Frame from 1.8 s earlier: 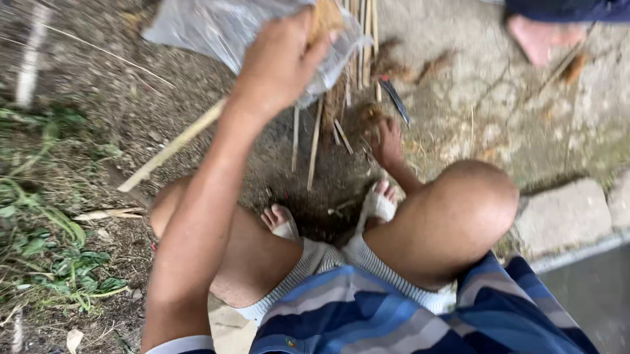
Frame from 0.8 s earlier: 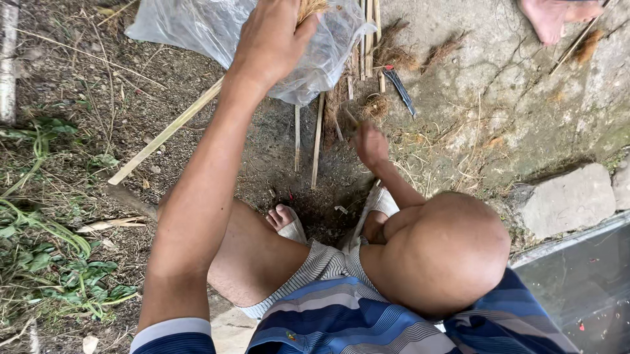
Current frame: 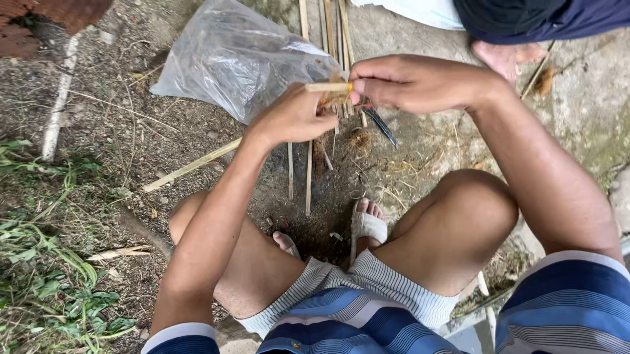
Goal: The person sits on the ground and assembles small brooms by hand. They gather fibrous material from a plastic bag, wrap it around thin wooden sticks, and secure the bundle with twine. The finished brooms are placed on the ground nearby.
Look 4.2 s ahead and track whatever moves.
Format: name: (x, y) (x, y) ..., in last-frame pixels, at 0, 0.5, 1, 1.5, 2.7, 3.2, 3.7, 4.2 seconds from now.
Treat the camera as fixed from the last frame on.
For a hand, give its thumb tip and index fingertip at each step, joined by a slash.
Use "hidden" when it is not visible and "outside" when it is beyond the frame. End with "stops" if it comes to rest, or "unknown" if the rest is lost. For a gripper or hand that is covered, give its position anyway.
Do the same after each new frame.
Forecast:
long bamboo stick with fiber-wrapped tip: (234, 146) (232, 154) (252, 140) (264, 127) (265, 156) (334, 124) (298, 158) (240, 154)
short bamboo stick with yellow band: (340, 88) (342, 82) (344, 67) (345, 60) (391, 86) (418, 53) (388, 62) (434, 82)
left hand: (329, 120)/(339, 103) (340, 112)/(320, 127) (357, 118)/(343, 126) (334, 79)/(337, 83) (380, 111)/(376, 111) (383, 106)/(364, 123) (408, 173)/(389, 175) (350, 83)/(339, 91)
right hand: (364, 94)/(359, 103) (347, 93)/(351, 96) (348, 83)/(339, 85) (334, 84)/(324, 69) (369, 97)/(382, 100) (385, 68)/(407, 80) (360, 79)/(389, 87) (399, 101)/(426, 112)

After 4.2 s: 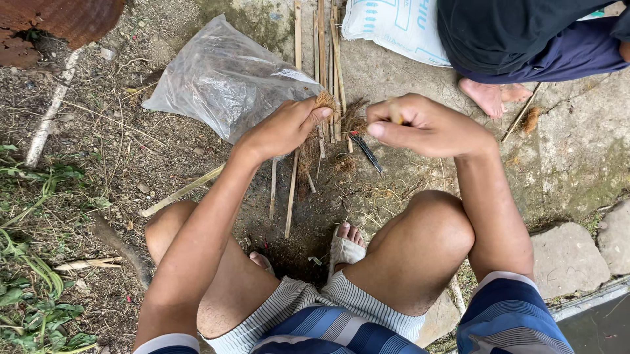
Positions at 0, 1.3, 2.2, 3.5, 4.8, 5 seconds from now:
long bamboo stick with fiber-wrapped tip: (220, 171) (223, 172) (221, 170) (233, 166) (257, 170) (243, 170)
short bamboo stick with yellow band: (397, 115) (337, 97) (334, 101) (329, 96) (333, 116) (341, 97)
left hand: (332, 110)/(323, 116) (332, 130)/(327, 128) (332, 137)/(327, 138) (350, 143)/(338, 150) (357, 167)/(342, 166) (352, 146)/(345, 148)
right hand: (371, 130)/(399, 143) (323, 110)/(342, 133) (322, 118)/(327, 134) (317, 113)/(328, 123) (322, 131)/(339, 142) (326, 106)/(333, 127)

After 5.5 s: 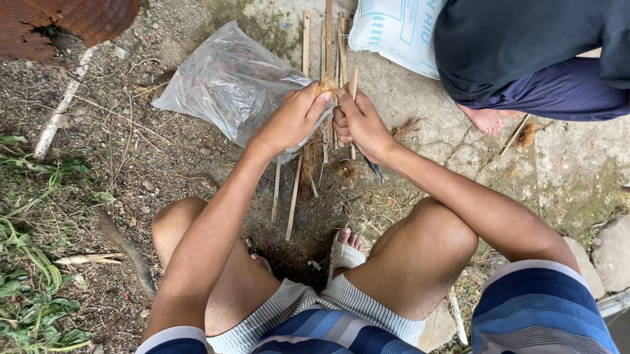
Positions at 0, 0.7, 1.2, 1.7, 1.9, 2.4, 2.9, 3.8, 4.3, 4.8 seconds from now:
long bamboo stick with fiber-wrapped tip: (285, 128) (253, 164) (264, 179) (298, 138) (293, 138) (289, 140) (272, 163) (290, 132) (261, 152) (267, 158)
short bamboo stick with yellow band: (353, 88) (330, 119) (344, 115) (352, 104) (358, 102) (334, 119) (353, 119) (363, 103) (342, 121) (362, 106)
left hand: (329, 94)/(324, 96) (349, 150)/(341, 158) (359, 165)/(351, 160) (333, 111)/(327, 101) (330, 108)/(324, 101) (328, 119)/(332, 124) (362, 169)/(353, 161) (331, 102)/(325, 109) (351, 152)/(340, 158) (363, 156)/(355, 146)
right hand: (339, 95)/(341, 107) (323, 125)/(342, 134) (330, 124)/(329, 130) (342, 114)/(343, 121) (346, 106)/(344, 114) (343, 113)/(340, 111) (334, 125)/(355, 135) (346, 105)/(345, 114) (336, 125)/(347, 127) (341, 111)/(361, 123)

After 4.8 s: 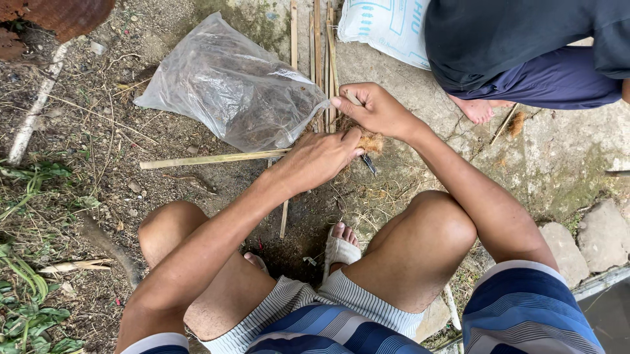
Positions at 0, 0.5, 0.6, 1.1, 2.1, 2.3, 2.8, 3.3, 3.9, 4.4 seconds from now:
long bamboo stick with fiber-wrapped tip: (258, 155) (286, 128) (281, 127) (246, 140) (249, 146) (240, 146) (250, 157) (259, 150) (279, 119) (240, 141)
short bamboo stick with yellow band: (353, 99) (349, 88) (350, 90) (319, 106) (343, 94) (319, 114) (318, 110) (349, 97) (354, 73) (316, 113)
left hand: (357, 151)/(348, 141) (325, 96)/(317, 99) (318, 92)/(310, 92) (339, 132)/(331, 136) (311, 88)/(305, 83) (301, 102)/(308, 87) (334, 132)/(338, 136) (347, 142)/(344, 138) (313, 79)/(308, 80) (317, 115)/(318, 124)
right hand: (332, 105)/(353, 117) (333, 97)/(335, 109) (332, 98)/(334, 109) (328, 101)/(338, 109) (330, 96)/(333, 111) (330, 112)/(330, 114) (331, 111)/(322, 102) (336, 108)/(325, 107) (340, 86)/(339, 79) (330, 101)/(326, 96)

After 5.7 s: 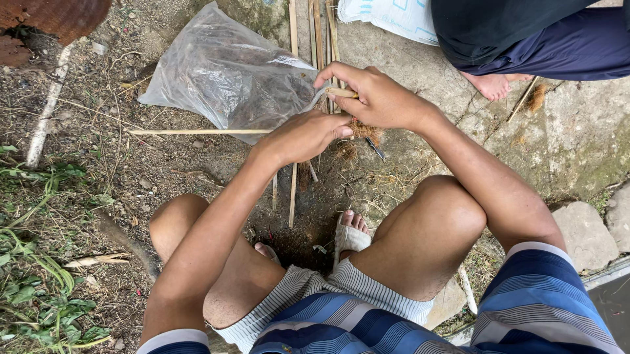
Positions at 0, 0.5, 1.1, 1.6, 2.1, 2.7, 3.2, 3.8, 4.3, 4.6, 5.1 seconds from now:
long bamboo stick with fiber-wrapped tip: (254, 132) (259, 136) (296, 142) (305, 153) (304, 148) (276, 133) (277, 138) (389, 132) (377, 117) (358, 117) (348, 109)
short bamboo stick with yellow band: (344, 93) (353, 72) (364, 41) (353, 51) (362, 58) (370, 44) (381, 49) (394, 57) (371, 49) (338, 44) (334, 41)
clear plastic bag of fibers: (226, 73) (226, 73) (226, 73) (226, 73) (226, 73) (226, 73) (226, 73) (226, 73) (234, 75) (239, 74) (227, 74)
loose tuft of brown coconut fiber: hidden hidden hidden hidden hidden hidden hidden hidden (304, 142) (304, 142) (290, 145)
left hand: (345, 133)/(338, 139) (350, 130)/(347, 115) (325, 87)/(325, 62) (336, 87)/(333, 67) (334, 85)/(336, 80) (354, 98)/(340, 77) (356, 94)/(349, 96) (323, 124)/(314, 129) (254, 102)/(228, 83) (269, 112)/(272, 108) (293, 153)/(282, 150)
right hand: (332, 99)/(319, 85) (331, 88)/(322, 88) (342, 55)/(343, 63) (329, 60)/(326, 54) (337, 70)/(331, 64) (358, 64)/(352, 63) (368, 71)/(353, 61) (396, 80)/(396, 76) (375, 70)/(381, 58) (341, 67)/(351, 50) (337, 63)/(348, 45)

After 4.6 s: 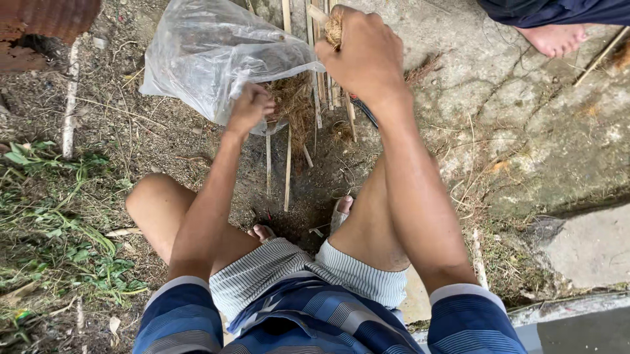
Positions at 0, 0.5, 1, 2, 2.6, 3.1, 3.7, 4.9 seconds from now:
long bamboo stick with fiber-wrapped tip: (348, 100) (336, 92) (355, 110) (350, 99) (344, 106) (341, 94) (347, 81) (366, 95)
short bamboo stick with yellow band: (319, 16) (314, 13) (314, 59) (322, 38) (309, 20) (307, 10) outside (309, 59)
loose tuft of brown coconut fiber: (298, 123) (293, 123) (302, 85) (307, 73) (293, 76) (291, 80) (297, 82) (292, 106)
left hand: (267, 91)/(271, 85) (301, 129)/(290, 126) (312, 89)/(304, 86) (307, 68)/(304, 71) (288, 74)/(289, 60) (280, 79)/(281, 79) (281, 80)/(285, 81) (250, 79)/(230, 72)
right hand: (323, 45)/(337, 21) (318, 41)/(334, 15) (322, 83)/(322, 51) (323, 63)/(342, 49) (303, 48)/(326, 33) (299, 38)/(318, 35) (317, 18)/(337, 22) (312, 86)/(335, 74)

